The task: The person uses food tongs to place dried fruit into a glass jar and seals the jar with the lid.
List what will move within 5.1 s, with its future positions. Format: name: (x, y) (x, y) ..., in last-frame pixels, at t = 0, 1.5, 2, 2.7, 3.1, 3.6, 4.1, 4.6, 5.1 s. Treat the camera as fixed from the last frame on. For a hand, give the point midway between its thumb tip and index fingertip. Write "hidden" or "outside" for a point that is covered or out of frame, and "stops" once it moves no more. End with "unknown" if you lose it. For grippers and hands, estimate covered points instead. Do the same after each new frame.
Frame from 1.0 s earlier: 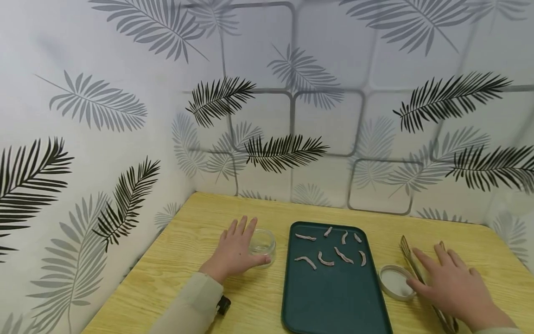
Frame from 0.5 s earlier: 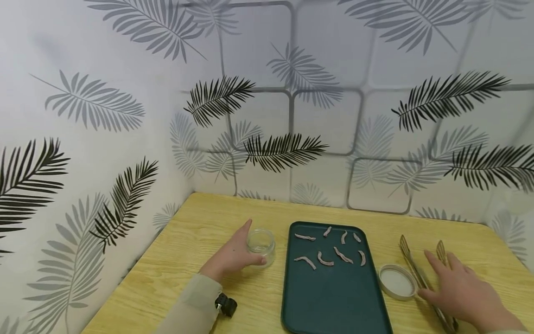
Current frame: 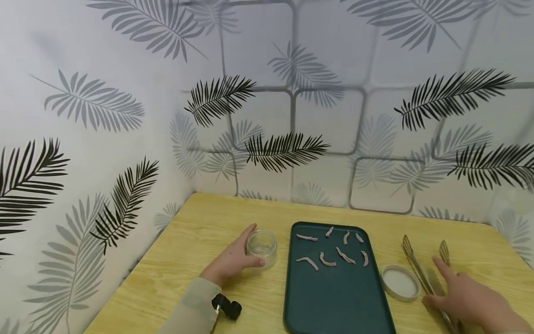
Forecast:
metal food tongs: (432, 278) (406, 245) (393, 246) (383, 249) (383, 248) (382, 238) (353, 239) (324, 237) (300, 237)
right hand: (417, 272) (404, 246) (392, 246) (383, 247) (381, 247) (381, 242) (355, 245) (329, 244) (309, 241)

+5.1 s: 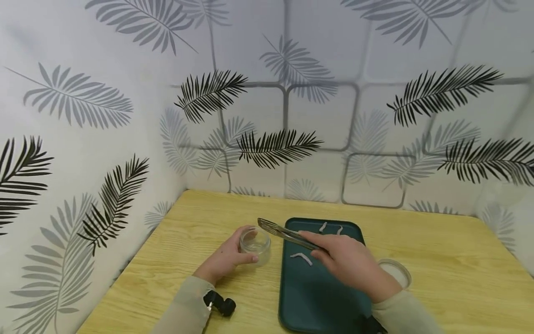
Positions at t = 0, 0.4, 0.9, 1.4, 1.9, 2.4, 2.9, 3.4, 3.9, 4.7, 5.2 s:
metal food tongs: (294, 237) (290, 238) (309, 237) (346, 233) (358, 237) (366, 240) (366, 241) (365, 241) (366, 241) (363, 238) (359, 232)
small bent dried fruit strip: (340, 230) (340, 230) (340, 230) (340, 230) (340, 230) (340, 230) (340, 230) hidden hidden (329, 223) hidden
right hand: (303, 238) (299, 237) (316, 236) (346, 233) (359, 237) (366, 238) (366, 240) (365, 239) (365, 241) (364, 239) (359, 233)

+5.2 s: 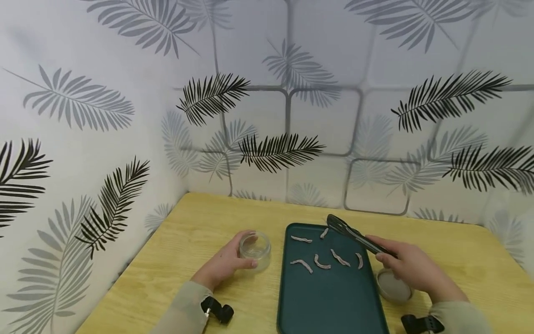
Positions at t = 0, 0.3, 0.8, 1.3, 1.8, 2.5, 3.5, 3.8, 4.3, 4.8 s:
metal food tongs: (361, 239) (351, 236) (324, 242) (301, 245) (294, 246) (315, 242) (352, 241) (350, 243) stops
right hand: (361, 240) (355, 239) (330, 244) (309, 244) (302, 245) (320, 241) (355, 239) (354, 242) (354, 244) (359, 247)

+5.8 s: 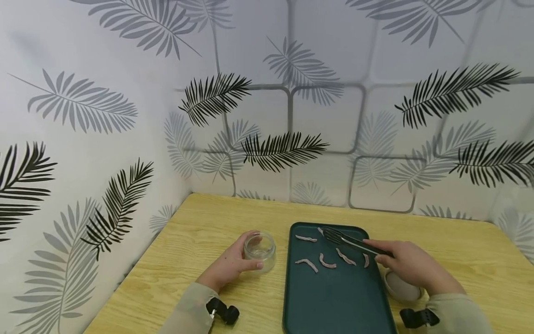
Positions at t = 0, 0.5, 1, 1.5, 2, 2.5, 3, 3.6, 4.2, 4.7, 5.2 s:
metal food tongs: (355, 244) (344, 239) (322, 243) (301, 249) (327, 241) (340, 248) (342, 248) (342, 248) (339, 243) (332, 237) (323, 240)
short straight dried fruit strip: (321, 232) (308, 227) (282, 232) hidden hidden hidden hidden hidden hidden hidden hidden
long straight dried fruit strip: (306, 238) (306, 238) (306, 238) (306, 238) (306, 238) (304, 237) (305, 235) (302, 235) (299, 229) (294, 226) (283, 228)
right hand: (361, 244) (351, 239) (332, 244) (314, 248) (335, 241) (346, 246) (347, 246) (345, 245) (345, 241) (342, 238) (334, 241)

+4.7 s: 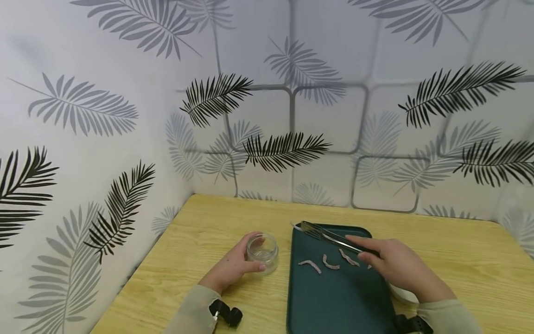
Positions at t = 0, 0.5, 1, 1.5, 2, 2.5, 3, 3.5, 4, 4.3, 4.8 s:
metal food tongs: (335, 238) (326, 241) (310, 248) (305, 250) (309, 246) (350, 251) (371, 257) (377, 266) (379, 267) (377, 264) (355, 258)
long straight dried fruit strip: (297, 227) (286, 230) (268, 237) (263, 238) hidden hidden hidden hidden hidden hidden hidden
wavy dried fruit strip: (349, 258) (349, 258) (349, 258) (349, 258) (349, 258) (349, 258) (349, 258) (346, 256) (343, 254) (339, 252) (317, 247)
right hand: (345, 239) (337, 242) (324, 248) (320, 249) (324, 247) (359, 251) (377, 258) (384, 267) (386, 269) (383, 266) (363, 258)

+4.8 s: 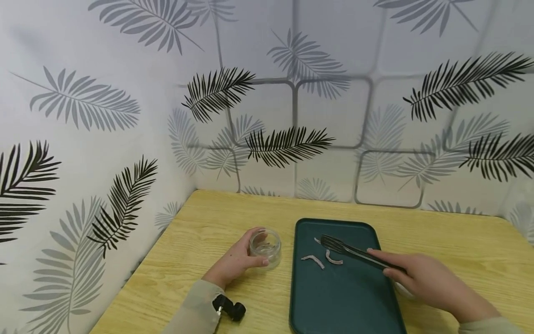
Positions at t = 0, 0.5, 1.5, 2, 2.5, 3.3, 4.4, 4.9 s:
metal food tongs: (359, 253) (333, 242) (304, 236) (318, 237) (333, 251) (340, 261) (337, 251) (319, 237)
wavy dried fruit strip: (320, 242) (294, 234) hidden hidden hidden hidden hidden hidden
long angled dried fruit strip: (314, 259) (314, 259) (314, 259) (314, 259) (314, 259) (314, 259) (304, 247) (288, 234)
right hand: (366, 254) (344, 244) (315, 235) (329, 237) (341, 249) (349, 260) (346, 250) (330, 238)

